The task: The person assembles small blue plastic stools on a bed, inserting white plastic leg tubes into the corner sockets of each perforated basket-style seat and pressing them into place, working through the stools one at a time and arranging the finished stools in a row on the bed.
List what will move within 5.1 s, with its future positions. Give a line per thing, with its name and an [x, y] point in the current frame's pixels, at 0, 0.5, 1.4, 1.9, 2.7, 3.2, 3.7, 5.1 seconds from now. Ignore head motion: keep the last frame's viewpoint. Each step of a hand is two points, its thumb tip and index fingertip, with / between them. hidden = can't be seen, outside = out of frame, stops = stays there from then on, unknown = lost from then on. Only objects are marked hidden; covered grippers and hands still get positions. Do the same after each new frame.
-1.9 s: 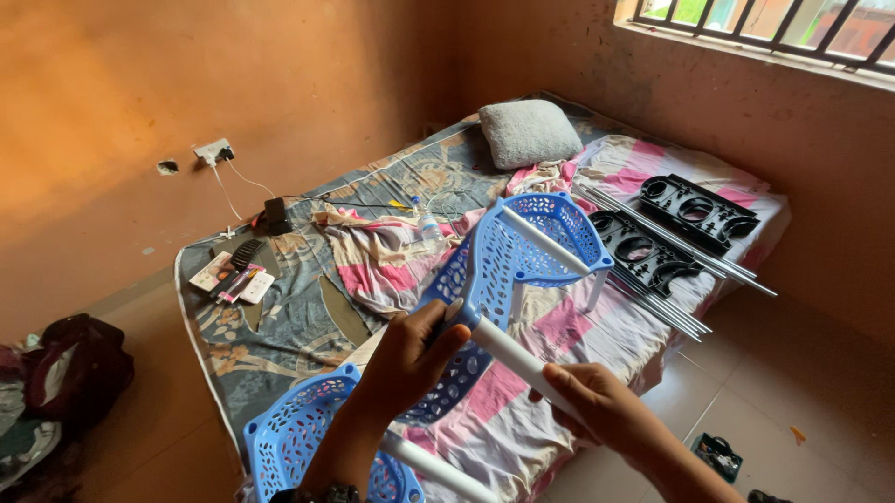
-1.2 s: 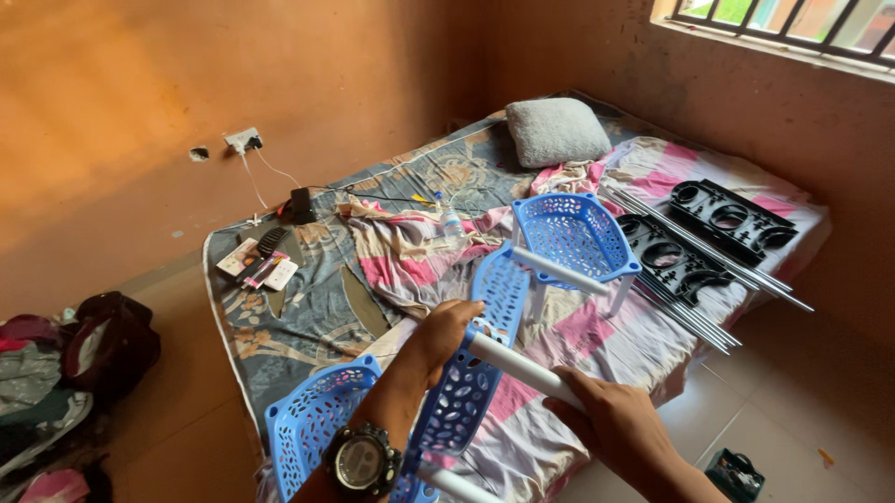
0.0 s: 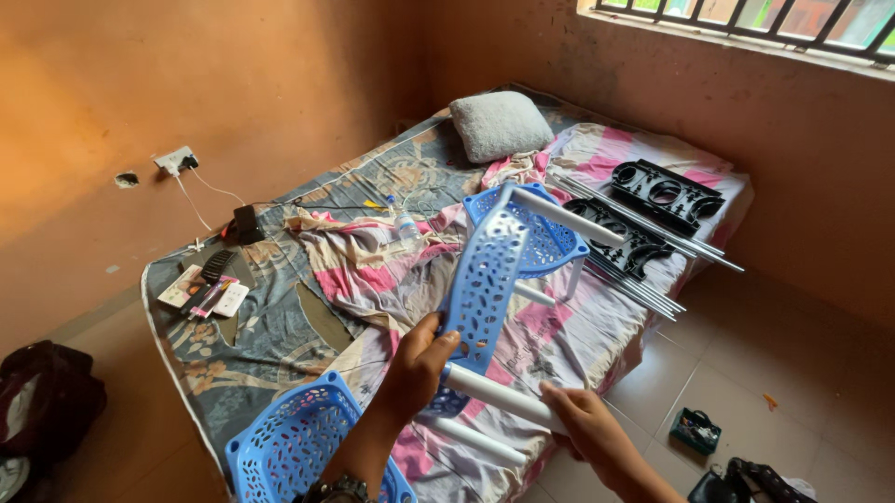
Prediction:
blue basket stool with long legs and white corner caps: [480, 296] [520, 337] [583, 324] [571, 278] [424, 239] [425, 228] [427, 318] [427, 318]
blue basket stool with short white legs: [301, 450] [301, 450] [301, 450] [301, 450] [301, 450] [301, 450] [321, 479] [299, 292]
left hand: [451, 332]/[469, 326] [455, 354]/[469, 355] [575, 454]/[554, 406] [499, 392]/[470, 355] [392, 368]/[386, 363] [401, 352]/[402, 358] outside [317, 373]/[322, 372]
right hand: [546, 389]/[545, 423] [561, 396]/[556, 420] [555, 376]/[561, 353] [540, 358]/[527, 329] [553, 341]/[548, 336] [593, 387]/[586, 384] [580, 377]/[571, 375] [500, 286]/[483, 281]

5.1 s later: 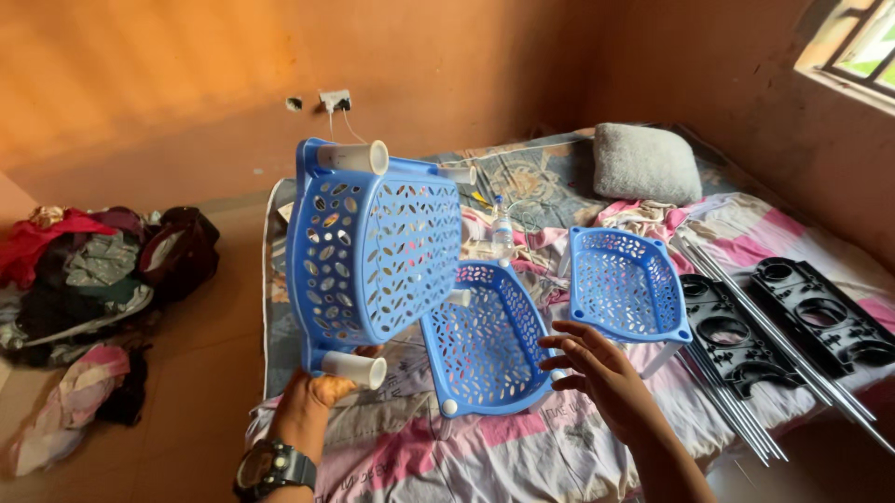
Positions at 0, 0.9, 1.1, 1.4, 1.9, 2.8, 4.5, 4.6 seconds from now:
blue basket stool with short white legs: [380, 258] [542, 319] [548, 325] [567, 358] [684, 407] [525, 310] hidden [337, 343]
left hand: [366, 337]/[370, 338] [453, 367]/[451, 344] [464, 382]/[462, 355] [494, 408]/[487, 379] [456, 376]/[464, 372] [438, 354]/[454, 335] unknown
right hand: [568, 343]/[553, 327] [681, 424]/[642, 407] [673, 436]/[640, 422] [650, 481]/[647, 442] [655, 497]/[618, 479] [635, 401]/[673, 350] [672, 317]/[671, 312] [682, 312]/[677, 306]

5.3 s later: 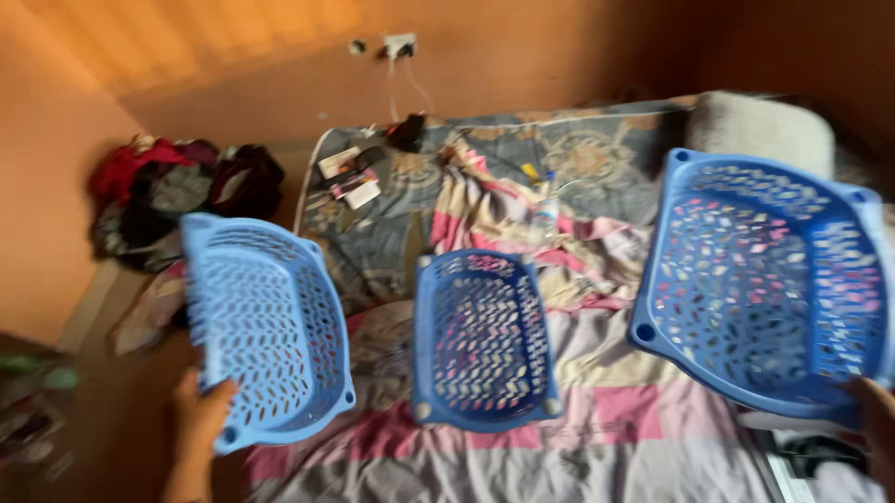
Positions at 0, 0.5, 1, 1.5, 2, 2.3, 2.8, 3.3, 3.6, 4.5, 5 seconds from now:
blue basket stool with long legs and white corner caps: [482, 340] [482, 340] [482, 340] [464, 342] [472, 342] [471, 342] [413, 337] [387, 339] [422, 371] [438, 383] [445, 360]
blue basket stool with short white legs: [266, 333] [316, 377] [309, 374] stops
blue basket stool with long white legs: [762, 286] [649, 364] [693, 383] [658, 310] [624, 362] [615, 368] stops
left hand: [239, 379]/[228, 366] [362, 405]/[350, 378] [427, 382]/[419, 355] [418, 373]/[412, 369] [432, 390]/[418, 378] [434, 393]/[417, 385] [479, 375]/[450, 359] [344, 377]/[357, 360] [354, 413]/[372, 399] [407, 430]/[409, 431] [567, 422]/[561, 402]
right hand: [839, 393]/[836, 375] [688, 427]/[695, 418] [784, 464]/[783, 458] [662, 366]/[663, 361] [565, 403]/[565, 401] [528, 386]/[529, 384] [471, 414]/[476, 382] [569, 369]/[575, 376] [552, 378]/[534, 384] [512, 416]/[509, 414] [743, 382]/[762, 373]

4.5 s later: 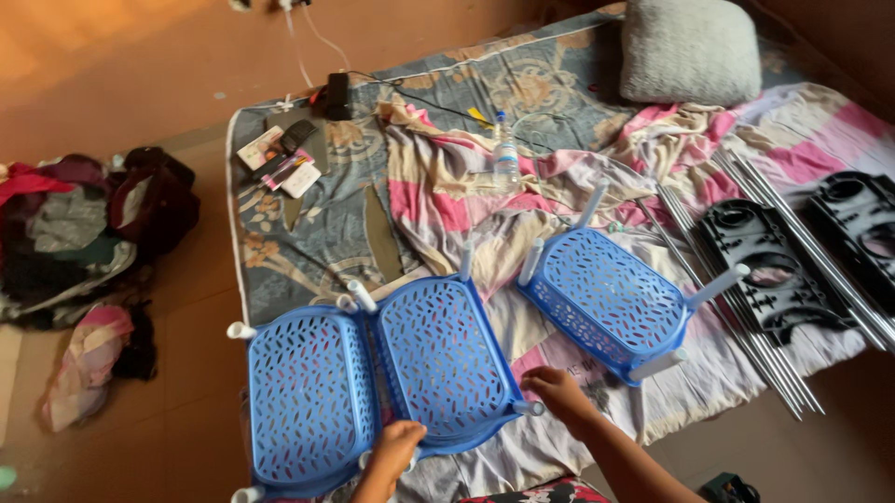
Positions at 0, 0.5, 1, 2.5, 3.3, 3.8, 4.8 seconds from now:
blue basket stool with long legs and white corner caps: [445, 361] [446, 337] stops
blue basket stool with long white legs: [610, 300] [610, 300] [615, 292] [584, 300] [577, 300] [605, 301] [624, 297]
left hand: [430, 418]/[431, 417] [587, 365]/[575, 347] [651, 371]/[651, 365] [566, 343]/[573, 295] [564, 344]/[571, 294] [580, 309]/[573, 271] [589, 356]/[572, 346]
right hand: [532, 374]/[527, 373] [739, 284]/[753, 271] [720, 288]/[719, 264] [681, 304]/[689, 317] [615, 378]/[617, 372] [609, 360]/[623, 374] [709, 304]/[709, 317]

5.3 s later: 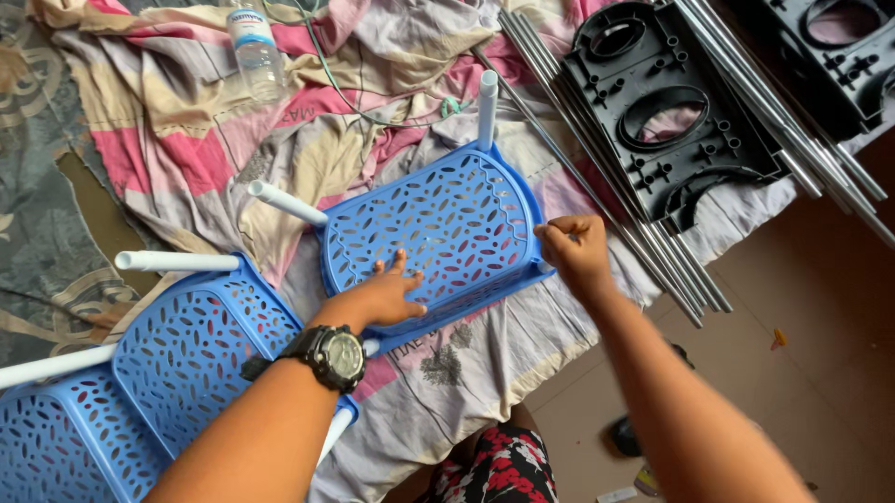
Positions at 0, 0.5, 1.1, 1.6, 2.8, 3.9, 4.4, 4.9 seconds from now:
left hand: [426, 315]/[425, 277] [447, 318]/[422, 278] [435, 319]/[423, 278] [347, 350]/[334, 314] [409, 331]/[428, 298] [408, 344]/[436, 306] [413, 337]/[437, 302] [415, 330]/[443, 295]
right hand: [546, 228]/[555, 252] [539, 259]/[549, 268] [554, 209]/[547, 238] [440, 333]/[464, 301] [544, 218]/[557, 234] [549, 215]/[551, 230] [466, 395]/[465, 355] [441, 343]/[460, 372]

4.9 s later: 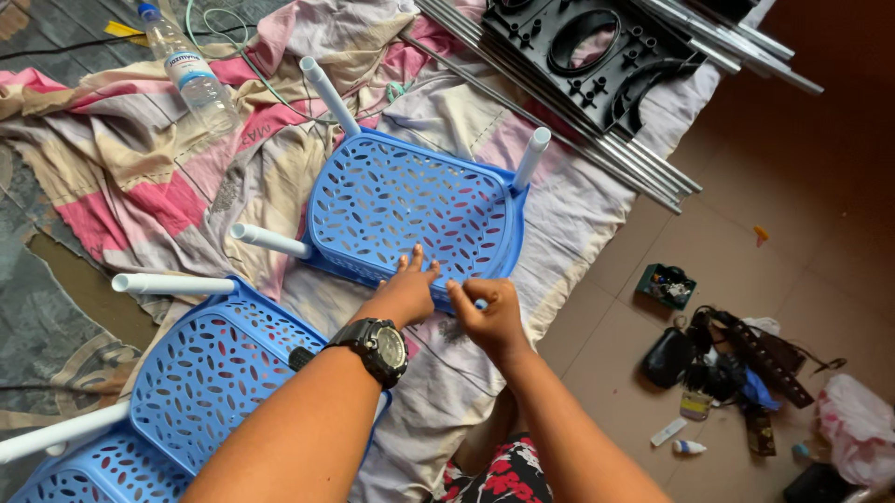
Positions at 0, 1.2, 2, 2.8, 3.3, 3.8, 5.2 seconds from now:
blue basket stool with long legs and white corner caps: [224, 391] [224, 391] [304, 404] [310, 398] [313, 403] [334, 395] [316, 406]
left hand: [422, 299]/[439, 262] [359, 310]/[355, 270] outside/[361, 495] [141, 433]/[150, 419] [147, 426]/[162, 415] [167, 409]/[184, 400] [155, 431]/[163, 427]
right hand: [449, 287]/[475, 309] [481, 326]/[483, 285] [421, 380]/[414, 371] outside outside outside [442, 392]/[450, 395]

